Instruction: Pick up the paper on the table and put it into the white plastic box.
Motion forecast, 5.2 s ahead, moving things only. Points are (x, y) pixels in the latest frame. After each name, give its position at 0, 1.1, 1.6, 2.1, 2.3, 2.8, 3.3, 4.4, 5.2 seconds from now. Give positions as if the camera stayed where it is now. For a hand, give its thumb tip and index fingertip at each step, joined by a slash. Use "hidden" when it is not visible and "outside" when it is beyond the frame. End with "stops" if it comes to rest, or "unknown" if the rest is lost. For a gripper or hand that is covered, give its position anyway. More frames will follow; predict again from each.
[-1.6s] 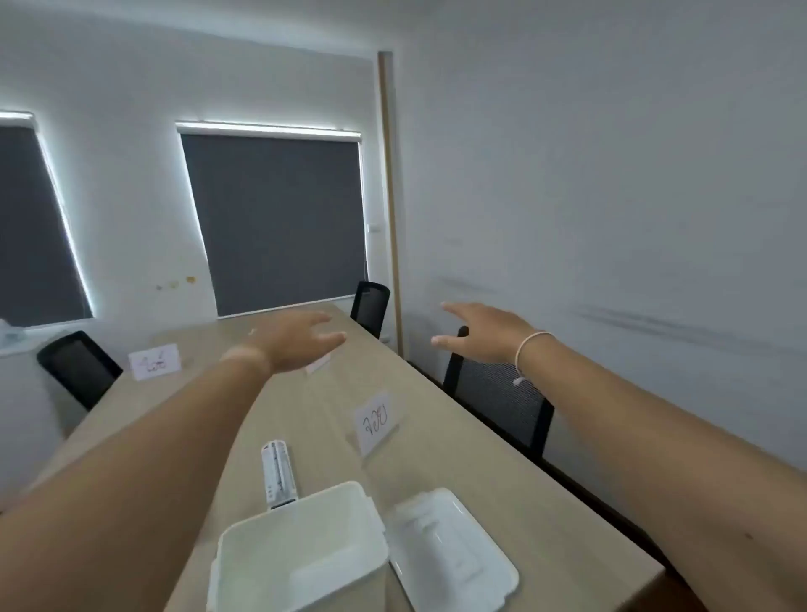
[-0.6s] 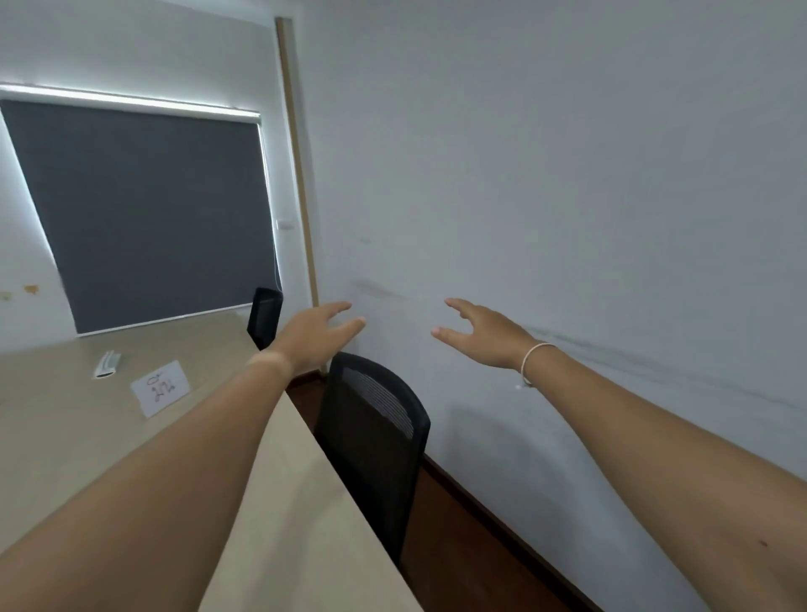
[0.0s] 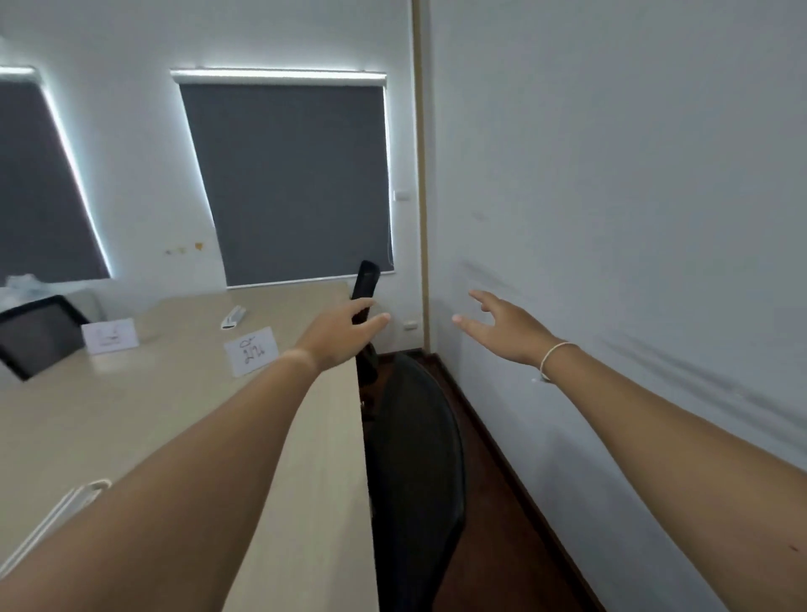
white name card with red text มิ้น: (251, 351) (251, 351) (251, 351) (251, 351) (251, 351) (251, 351) (251, 351) (260, 365) (284, 399)
left hand: (387, 315)/(376, 299) (370, 310)/(354, 308) (360, 316)/(342, 316) (347, 319)/(330, 321) (328, 330)/(311, 333) (304, 360)/(287, 365) (298, 364)/(279, 375) (273, 371)/(256, 379) (303, 400)/(296, 394)
right hand: (454, 317)/(468, 289) (410, 305)/(408, 292) (386, 303)/(378, 296) (366, 308)/(357, 303) (347, 314)/(338, 310) (312, 334)/(304, 331) (290, 346)/(281, 344) (282, 358)/(278, 360) (299, 387)/(297, 388)

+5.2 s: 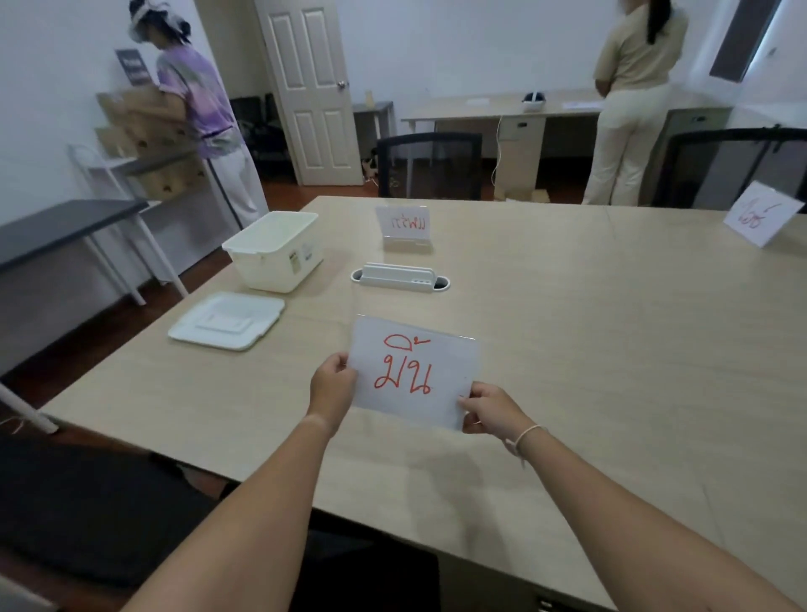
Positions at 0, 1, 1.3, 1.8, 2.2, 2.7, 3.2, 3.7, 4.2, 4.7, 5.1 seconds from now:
white name card with red text มิ้น: (412, 371) (288, 357) (281, 346) (234, 332) (172, 339) (89, 338) (36, 311) (83, 268) (157, 229) (176, 215) (201, 202)
white name card with red text จอย: hidden (356, 325) (353, 330) (302, 347) hidden hidden hidden hidden hidden hidden hidden
left hand: (350, 376)/(364, 366) (231, 363)/(242, 349) (226, 346)/(237, 334) (176, 328)/(193, 318) (99, 335)/(127, 329) (17, 341)/(42, 329) outside (27, 271)/(45, 257) (117, 230)/(138, 218) (172, 206)/(182, 204) (203, 195)/(208, 192)
right hand: (460, 404)/(449, 397) (363, 336)/(373, 331) (368, 326)/(357, 337) (303, 319)/(284, 321) (216, 304)/(211, 308) (124, 302)/(125, 309) (63, 281)/(58, 288) (110, 248)/(109, 253) (184, 221)/(182, 222) (195, 221)/(199, 216) (218, 211)/(233, 210)

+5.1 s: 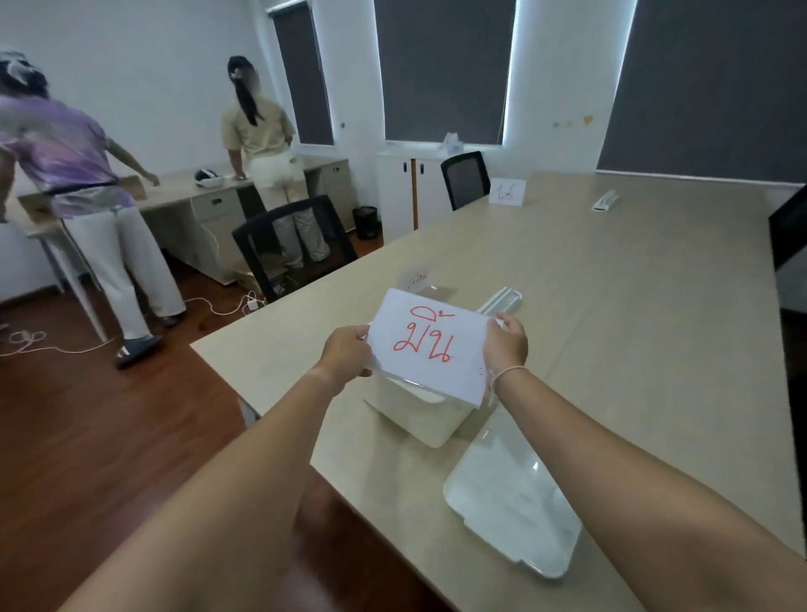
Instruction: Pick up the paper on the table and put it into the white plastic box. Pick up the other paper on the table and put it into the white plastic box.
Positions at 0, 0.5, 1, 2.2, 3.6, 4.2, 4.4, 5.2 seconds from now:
white name card with red text มิ้น: (429, 344) (421, 327) (413, 352) (405, 373) (310, 341) hidden hidden hidden
left hand: (368, 352)/(394, 336) (373, 307)/(379, 305) (391, 312)/(400, 311) (387, 313)/(400, 320) (216, 278)/(229, 268) (188, 216)/(200, 209) (208, 198)/(218, 191) (268, 172)/(280, 168)
right hand: (494, 322)/(492, 312) (483, 316)/(484, 315) (465, 338)/(470, 337) (443, 376)/(431, 375) (251, 280)/(289, 270) (208, 216)/(239, 210) (230, 195)/(258, 190) (270, 178)/(290, 179)

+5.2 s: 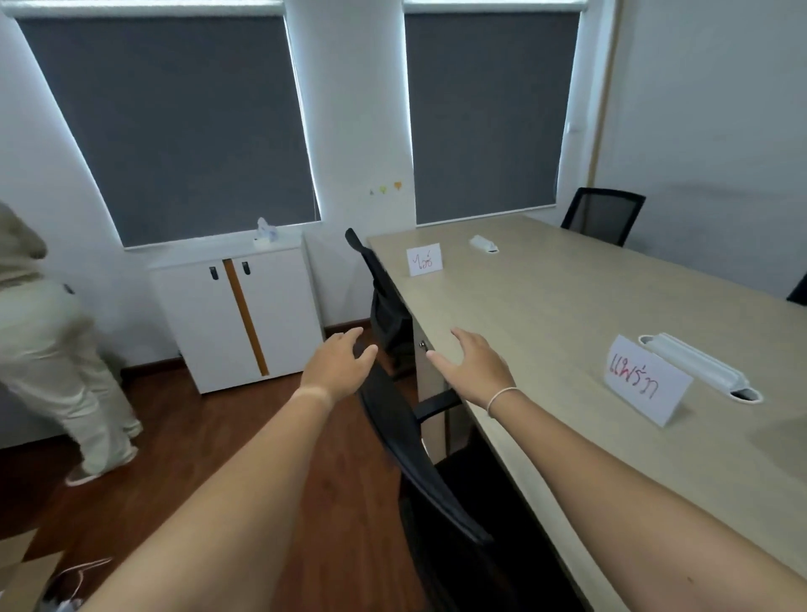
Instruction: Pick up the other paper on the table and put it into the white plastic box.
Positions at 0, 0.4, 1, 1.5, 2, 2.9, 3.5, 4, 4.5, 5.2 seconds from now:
white name card with red text ไอซ์: (424, 259) (424, 259) (424, 259) (424, 259) (424, 259) (424, 259) (429, 264) (447, 260) (473, 287) (532, 329)
left hand: (374, 345)/(361, 326) (333, 323)/(329, 309) (353, 266)/(352, 261) (376, 260)/(378, 258) (403, 260)/(401, 260) (414, 260)/(406, 259) (413, 260)/(414, 261) (423, 250)/(426, 250) (449, 263)/(450, 265) (504, 294)/(512, 294)
right hand: (431, 352)/(450, 332) (377, 325)/(404, 312) (381, 274)/(401, 269) (396, 277)/(414, 275) (420, 282)/(435, 280) (434, 288)/(444, 286) (435, 288)/(444, 286) (459, 265)/(465, 267) (469, 293)/(475, 291) (557, 337)/(573, 340)

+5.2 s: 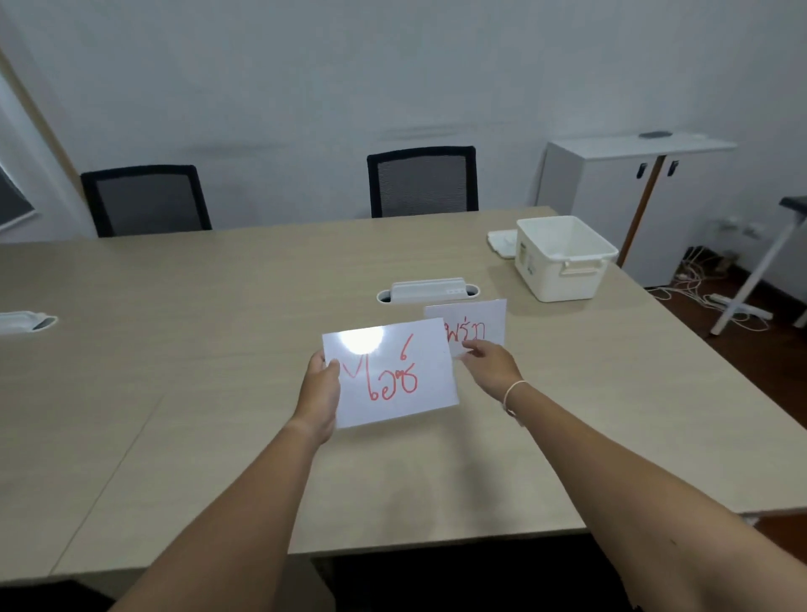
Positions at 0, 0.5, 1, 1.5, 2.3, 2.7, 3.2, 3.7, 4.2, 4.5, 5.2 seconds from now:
white name card with red text ไอซ์: (391, 372) (397, 352) (415, 351) (558, 352) outside outside (790, 202) (676, 183) (591, 209) (581, 226) (570, 248)
white name card with red text แพรวา: (469, 324) (466, 327) (476, 338) (616, 349) hidden hidden hidden hidden hidden hidden hidden
left hand: (334, 363)/(342, 353) (353, 339)/(363, 333) (374, 339)/(382, 334) (490, 335)/(513, 336) (786, 289)/outside (754, 238)/(777, 228) (753, 223)/(759, 210) (654, 208)/(650, 196) (584, 232)/(579, 225) (586, 239)/(586, 238) (567, 251)/(571, 252)
right hand: (464, 355)/(462, 343) (464, 312)/(459, 292) (472, 308)/(463, 310) (599, 298)/(602, 310) outside outside (786, 197)/(754, 191) (667, 181)/(644, 176) (579, 202)/(558, 204) (561, 223)/(555, 232) (554, 242)/(543, 253)

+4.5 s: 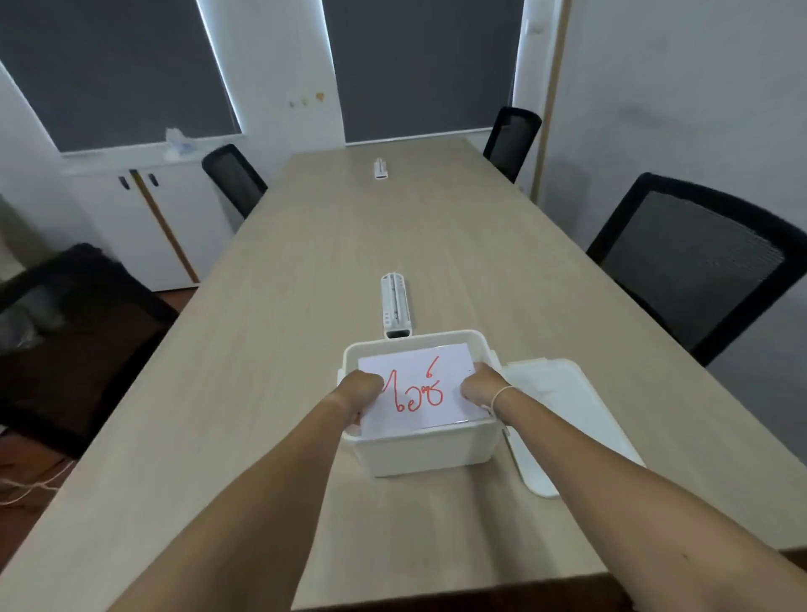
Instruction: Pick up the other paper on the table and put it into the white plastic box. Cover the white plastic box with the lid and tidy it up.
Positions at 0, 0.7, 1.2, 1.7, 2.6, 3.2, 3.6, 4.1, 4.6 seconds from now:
white name card with red text ไอซ์: (420, 389) (422, 409) (422, 415) (425, 421) (425, 421) (425, 421) (425, 421) hidden hidden
white plastic box lid: (570, 416) (570, 416) (570, 416) (570, 416) (546, 326) (436, 294) (414, 359) (420, 386) (420, 386)
left hand: (379, 391)/(388, 395) (399, 394)/(405, 404) (392, 381)/(377, 368) (381, 418)/(349, 400) (374, 422)/(343, 392) (321, 328)/(299, 318) (331, 375)/(342, 387) (339, 398)/(336, 416) (341, 396)/(340, 422)
right hand: (467, 384)/(458, 384) (464, 403)/(460, 402) (465, 400)/(461, 401) (534, 422)/(537, 406) (574, 369)/(572, 362) (525, 242)/(526, 233) (487, 328)/(494, 313) (499, 380)/(488, 349) (496, 375)/(491, 348)

